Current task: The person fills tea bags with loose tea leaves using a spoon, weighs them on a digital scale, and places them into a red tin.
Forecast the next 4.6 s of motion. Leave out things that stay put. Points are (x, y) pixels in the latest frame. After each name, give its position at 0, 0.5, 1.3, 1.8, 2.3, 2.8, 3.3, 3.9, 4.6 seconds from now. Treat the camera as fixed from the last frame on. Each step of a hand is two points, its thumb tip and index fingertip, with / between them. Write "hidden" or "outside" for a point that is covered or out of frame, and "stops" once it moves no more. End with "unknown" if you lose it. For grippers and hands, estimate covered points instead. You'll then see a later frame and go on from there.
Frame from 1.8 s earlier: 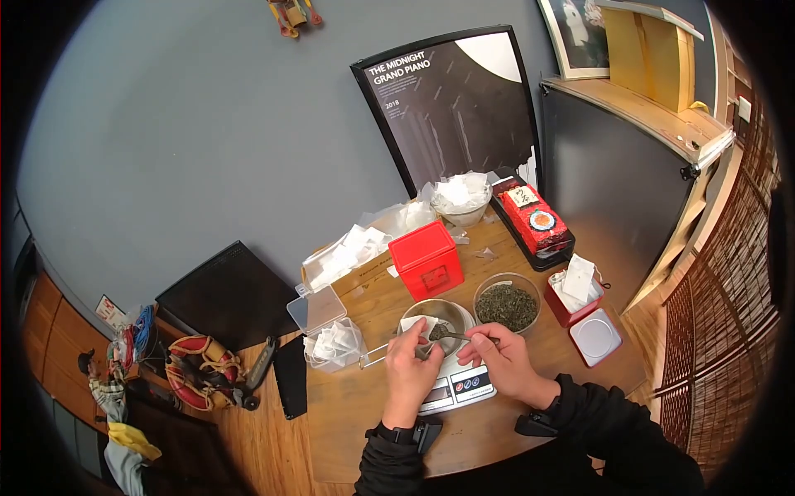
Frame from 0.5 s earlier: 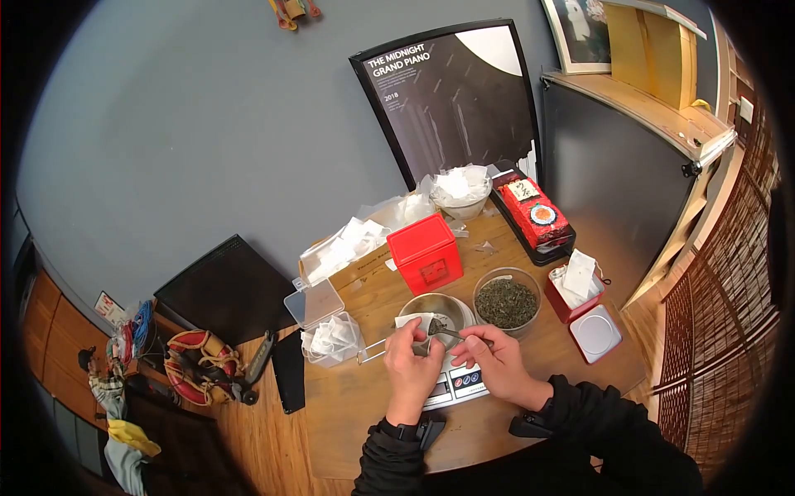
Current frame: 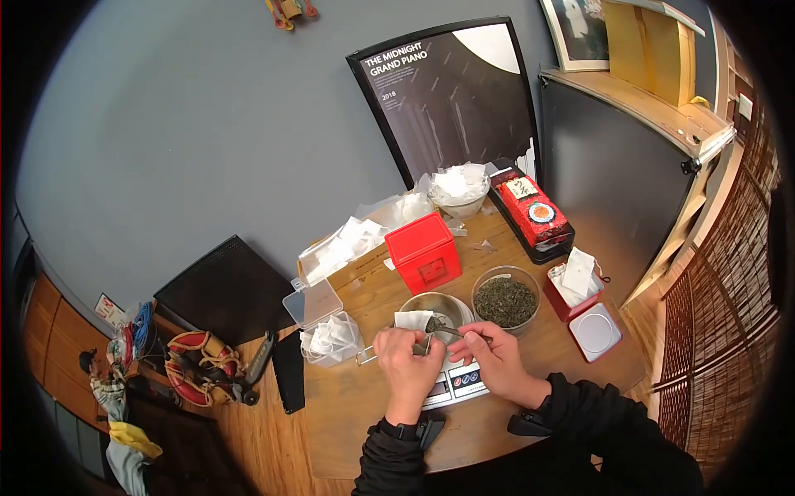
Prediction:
metal spoon: (456, 331) (456, 331) (466, 330) (461, 324) (448, 320) (534, 290) (536, 301) (537, 300) (496, 326)
white tea bag: (412, 321) (413, 321) (427, 314) (435, 324) stops
right hand: (468, 335)/(459, 331) (468, 335)/(459, 331) (477, 337)/(470, 331) (459, 329)/(466, 328) (444, 309)/(456, 316) (554, 286)/(549, 288) (545, 296)/(537, 301) (567, 288)/(553, 295) (537, 310)/(523, 319)

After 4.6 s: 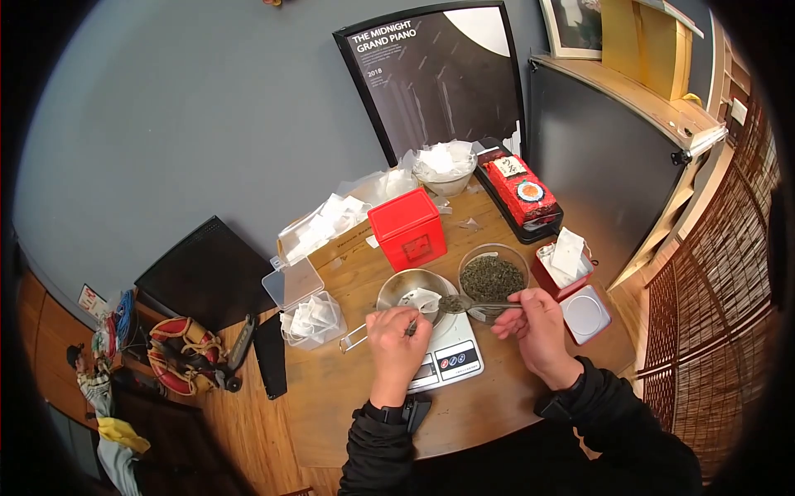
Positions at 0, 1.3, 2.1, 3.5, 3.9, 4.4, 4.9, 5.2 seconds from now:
metal spoon: (486, 305) (441, 307) (448, 310) (525, 280) (527, 281) (521, 284) (521, 286) (477, 306)
right hand: (528, 289)/(513, 299) (447, 312)/(451, 307) (471, 323)/(470, 317) (553, 272)/(541, 277) (556, 271)/(542, 277) (547, 273)/(535, 279) (557, 275)/(542, 280) (522, 289)/(508, 296)

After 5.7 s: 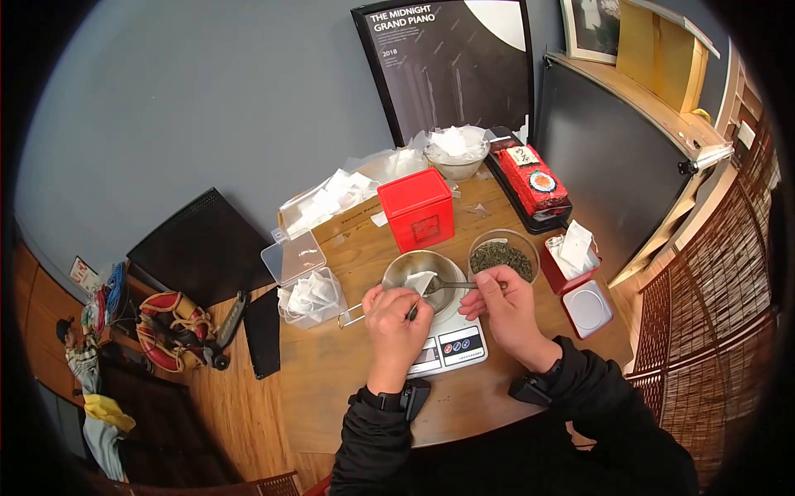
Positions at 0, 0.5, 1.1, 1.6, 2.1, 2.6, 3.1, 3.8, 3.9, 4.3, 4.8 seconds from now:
metal spoon: (463, 285) (448, 292) (530, 272) stops
left hand: (418, 299)/(417, 300) (415, 299)/(414, 300) (411, 312)/(409, 310) (342, 307)/(354, 309) (340, 310)/(352, 313) (361, 312)/(368, 315) (409, 324)/(402, 310) stops
right hand: (482, 275)/(473, 281) (455, 298)/(455, 292) (552, 272)/(546, 264) (491, 361)/(486, 341) (471, 374)/(469, 345) (471, 376)/(470, 346) (486, 356)/(480, 348) (480, 343)/(468, 336) stops

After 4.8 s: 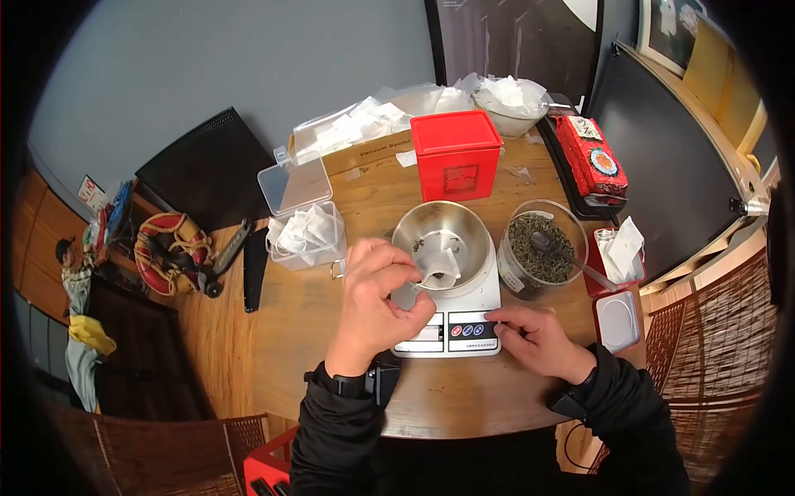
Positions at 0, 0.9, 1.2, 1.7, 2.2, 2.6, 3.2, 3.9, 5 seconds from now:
white tea bag: (439, 267) (439, 267) (441, 267) (426, 255) (299, 225) (286, 232) (284, 236) (285, 231) hidden
left hand: (415, 290)/(416, 278) (418, 284)/(419, 279) (427, 289)/(423, 274) (410, 254)/(405, 255) (277, 230)/(284, 234) (260, 225)/(265, 232) (268, 235)/(265, 237) (293, 244)/(266, 217) (265, 229)/(237, 213)

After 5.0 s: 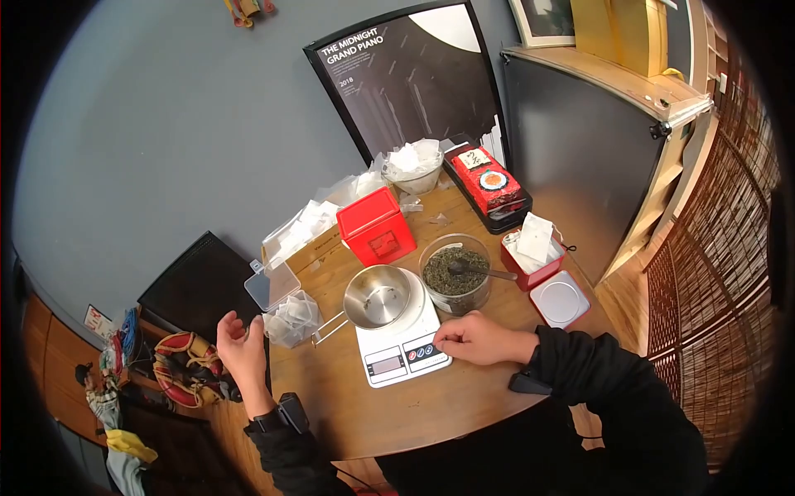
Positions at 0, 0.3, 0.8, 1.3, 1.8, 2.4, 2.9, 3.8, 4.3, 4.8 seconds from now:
white tea bag: (535, 237) (535, 237) (535, 236) (533, 237) (535, 239) (443, 295) (380, 300) (394, 317) (381, 331) (397, 324)
left hand: (259, 320)/(237, 314) (292, 286)/(276, 280) (309, 303)/(307, 307) (315, 308)/(313, 310) (320, 308)/(318, 312) (330, 315)/(328, 322) (387, 334)/(372, 316) (375, 335)/(376, 330) (378, 335)/(371, 320) (381, 329)/(373, 324)
right hand: (442, 348)/(437, 343) (466, 358)/(463, 355) (550, 229)/(553, 218) (551, 226)/(555, 218) (546, 230)/(552, 229) (441, 308)/(454, 305) (383, 338)/(377, 324) (396, 327)/(390, 289) (397, 328)/(396, 321) (398, 326)/(398, 314)

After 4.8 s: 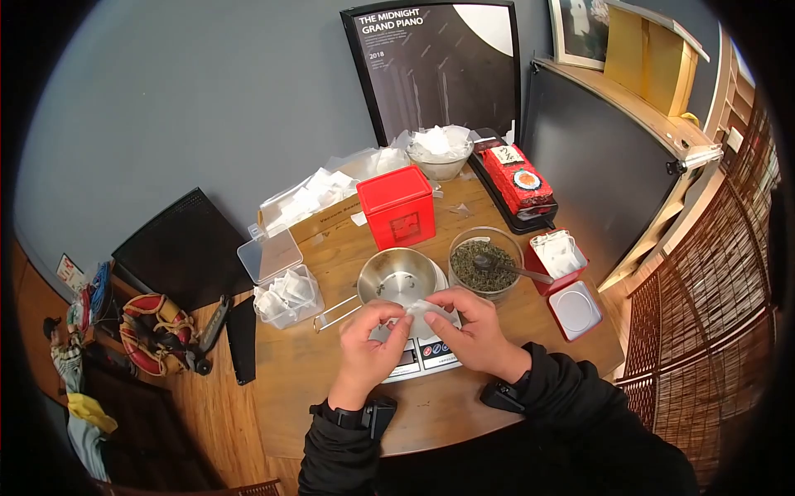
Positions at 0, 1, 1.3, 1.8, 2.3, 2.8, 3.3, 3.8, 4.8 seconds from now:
white tea bag: (425, 315) (402, 293) stops
left hand: (406, 319)/(399, 312) (384, 308)/(378, 302) (375, 300)/(370, 297) (392, 309)/(391, 305) (380, 305)/(380, 301) stops
right hand: (430, 317)/(431, 304) (441, 308)/(440, 288) (438, 314)/(433, 288) (422, 332)/(418, 281) (460, 333)/(455, 324) (559, 290)/(562, 290) (545, 290)/(551, 261) (513, 284)/(510, 274) (532, 268)/(526, 268)

